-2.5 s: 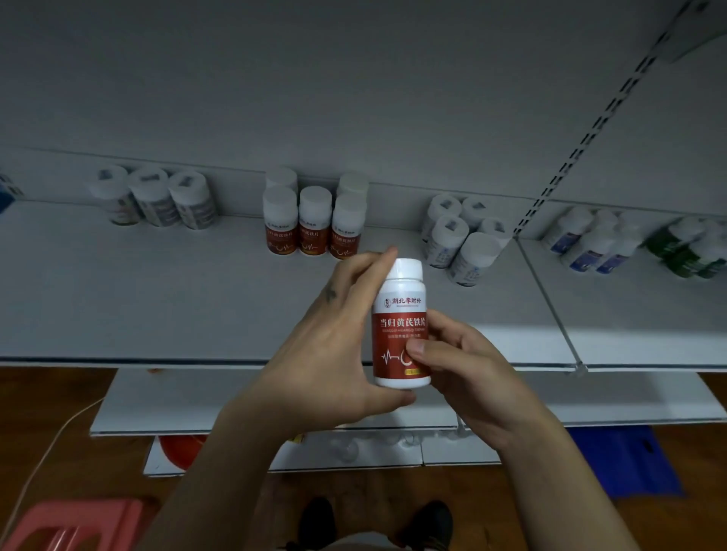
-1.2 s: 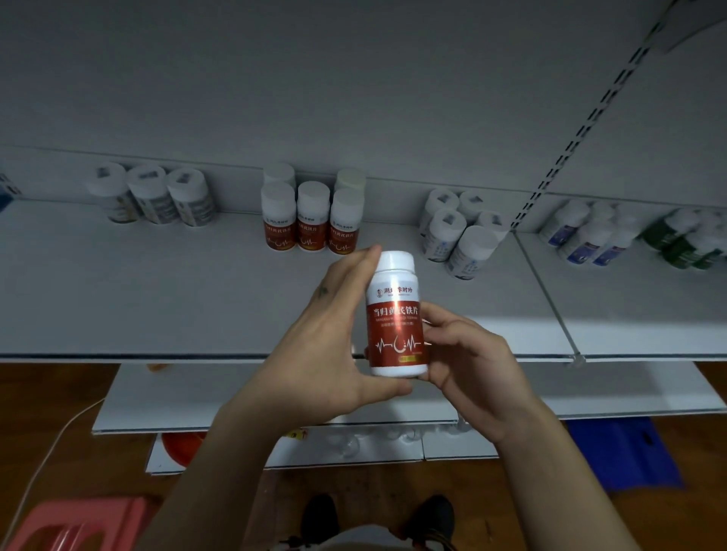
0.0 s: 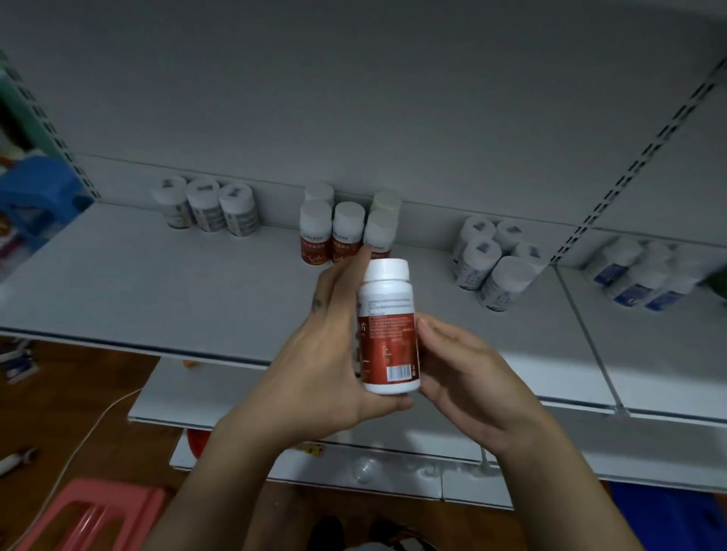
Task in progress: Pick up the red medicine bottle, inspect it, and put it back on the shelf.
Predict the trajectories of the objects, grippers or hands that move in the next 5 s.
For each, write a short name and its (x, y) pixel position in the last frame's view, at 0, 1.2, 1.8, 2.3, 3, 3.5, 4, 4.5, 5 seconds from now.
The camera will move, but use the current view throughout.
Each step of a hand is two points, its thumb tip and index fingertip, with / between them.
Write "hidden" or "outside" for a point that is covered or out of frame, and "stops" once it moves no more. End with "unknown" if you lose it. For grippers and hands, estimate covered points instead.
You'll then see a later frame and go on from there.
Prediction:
white medicine bottle with red label: (389, 326) (504, 322) (491, 338) (397, 300) (360, 150) (349, 188) hidden hidden hidden
white medicine bottle with red label: (319, 197) (319, 197) (319, 197) (319, 197) (319, 197) (319, 197) (319, 197) (319, 197) (307, 215)
left hand: (411, 407)/(380, 245) (567, 355)/(492, 289) (512, 367)/(490, 322) (415, 330)/(384, 286) (318, 242)/(297, 215) (304, 237)/(291, 221) (307, 237)/(294, 213) (293, 228)/(287, 217) (287, 239)/(275, 215)
right hand: (405, 324)/(374, 320) (541, 310)/(499, 301) (517, 313)/(507, 290) (408, 270)/(410, 253) (356, 134)/(365, 111) (346, 187)/(351, 168) (340, 196)/(361, 193) (344, 202)/(362, 192) (298, 191)/(325, 184)

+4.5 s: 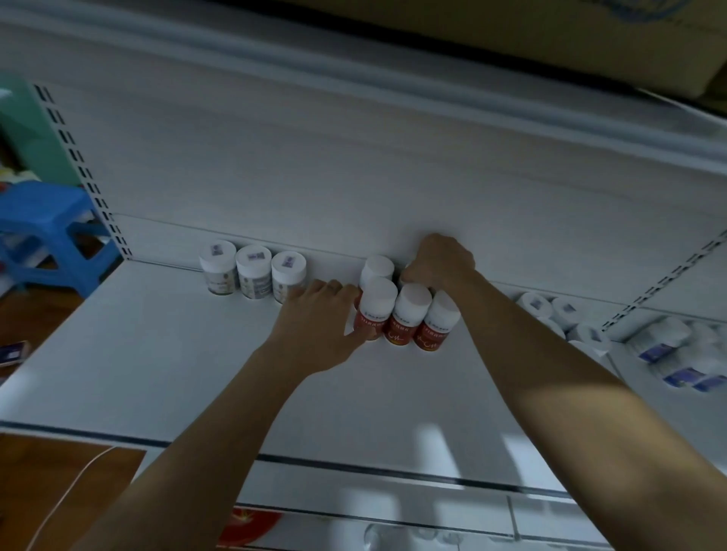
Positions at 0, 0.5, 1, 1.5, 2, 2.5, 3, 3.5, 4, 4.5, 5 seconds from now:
white medicine bottle with red label: (376, 273) (363, 288) (383, 240) (559, 389) outside outside outside outside outside outside outside
left hand: (377, 323)/(354, 298) (362, 329)/(343, 297) (368, 334)/(341, 297) (593, 474)/(553, 328) outside outside outside outside outside outside outside
right hand: (405, 278)/(423, 269) (359, 266)/(387, 260) (392, 208)/(413, 200) (583, 339)/(587, 329) outside/(695, 484) outside/(716, 549) outside/(720, 530) outside outside/(725, 526) outside outside

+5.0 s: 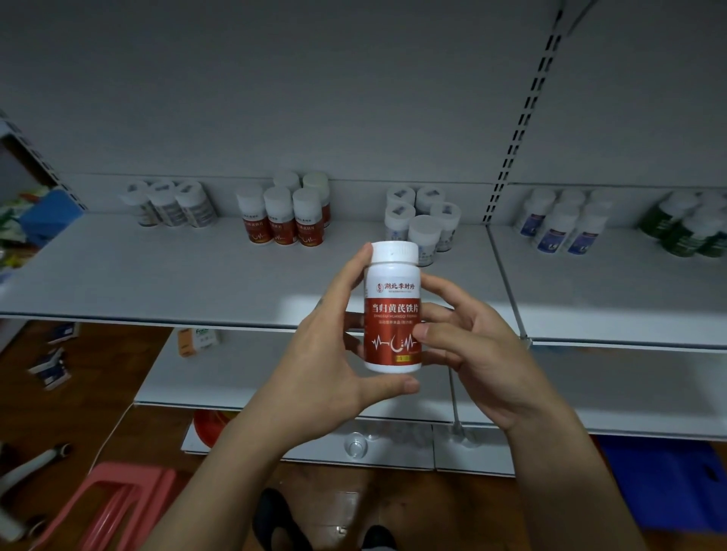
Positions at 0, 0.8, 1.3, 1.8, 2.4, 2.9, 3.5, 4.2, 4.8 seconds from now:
white medicine bottle with red label: (393, 307) (388, 302) (383, 300) (385, 305) (388, 301) (380, 305) (346, 290) (257, 233) (233, 139)
left hand: (422, 394)/(380, 244) (393, 352)/(365, 278) (394, 357)/(357, 268) (401, 364)/(379, 286) (412, 369)/(382, 297) (393, 356)/(378, 302) (368, 345)/(325, 285) (261, 265)/(237, 221) (213, 231)/(206, 203)
right hand: (410, 331)/(401, 275) (404, 322)/(388, 289) (403, 315)/(386, 292) (391, 323)/(376, 302) (409, 325)/(399, 297) (404, 321)/(400, 300) (360, 291)/(360, 264) (231, 186)/(255, 192) (213, 115)/(239, 111)

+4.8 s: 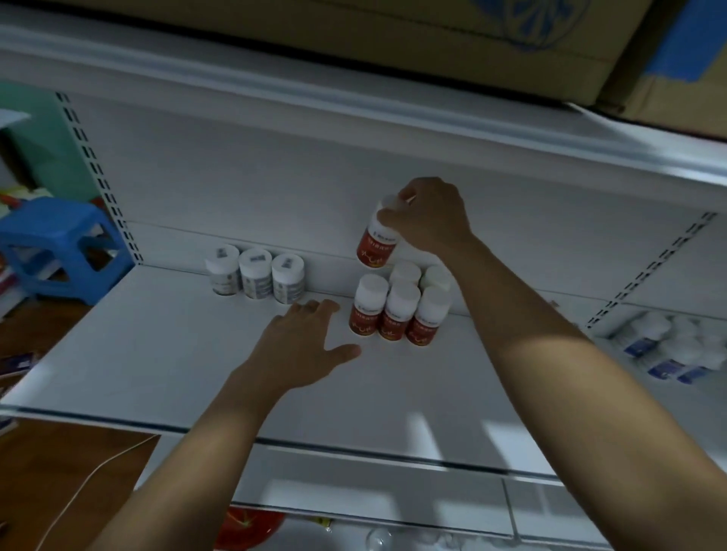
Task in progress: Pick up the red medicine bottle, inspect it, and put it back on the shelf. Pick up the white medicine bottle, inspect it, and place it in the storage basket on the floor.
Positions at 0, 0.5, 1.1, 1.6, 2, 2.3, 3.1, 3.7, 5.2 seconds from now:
white medicine bottle with red label: (382, 233) (370, 267) (370, 276) (377, 271) stops
short white medicine bottle: (559, 357) (559, 357) (559, 357) (559, 357) (559, 357) (558, 357) (683, 444) outside outside
left hand: (360, 343)/(338, 299) (338, 342)/(319, 298) (360, 345)/(342, 310) (443, 371)/(430, 328) (546, 407)/(507, 378) (567, 418)/(532, 382) outside/(679, 399) outside outside
right hand: (383, 212)/(401, 208) (367, 260)/(383, 247) (369, 259)/(387, 261) (481, 347)/(502, 328) (566, 387)/(588, 368) (546, 355)/(576, 348) (706, 431)/(679, 402) outside/(712, 413) outside/(726, 439)

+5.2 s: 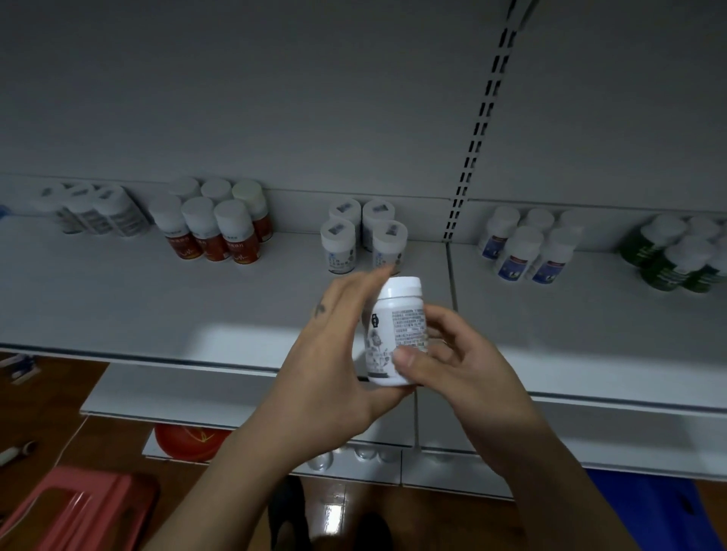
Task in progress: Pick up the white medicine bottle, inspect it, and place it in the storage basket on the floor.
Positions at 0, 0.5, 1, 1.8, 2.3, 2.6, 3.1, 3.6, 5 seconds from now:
short white medicine bottle: (396, 332) (372, 329) (338, 310) (305, 306) (289, 315) (288, 320) (276, 333) (271, 342) (316, 342)
left hand: (417, 384)/(400, 273) (396, 379)/(370, 274) (371, 368)/(346, 253) (325, 359)/(315, 260) (309, 370)/(305, 262) (308, 377)/(306, 271) (298, 395)/(293, 275) (290, 403)/(265, 278) (328, 384)/(319, 318)
right hand: (383, 359)/(394, 312) (368, 359)/(378, 312) (345, 343)/(360, 290) (318, 323)/(318, 297) (277, 332)/(300, 300) (292, 335)/(305, 302) (298, 354)/(305, 303) (282, 385)/(293, 313) (332, 364)/(355, 317)

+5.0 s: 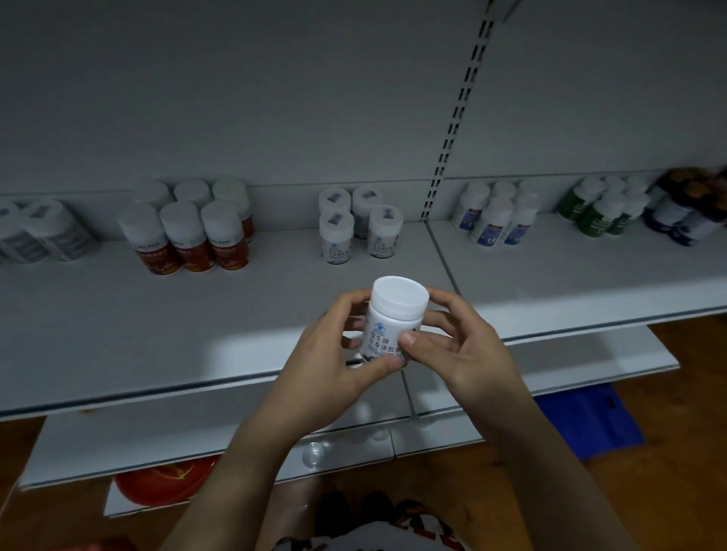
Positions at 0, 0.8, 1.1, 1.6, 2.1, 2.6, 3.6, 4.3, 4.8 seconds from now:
short white medicine bottle: (393, 322) outside outside outside outside outside outside outside hidden
left hand: (405, 359)/(384, 300) outside outside outside outside outside outside outside outside
right hand: (402, 340)/(411, 294) outside outside outside outside outside outside outside outside

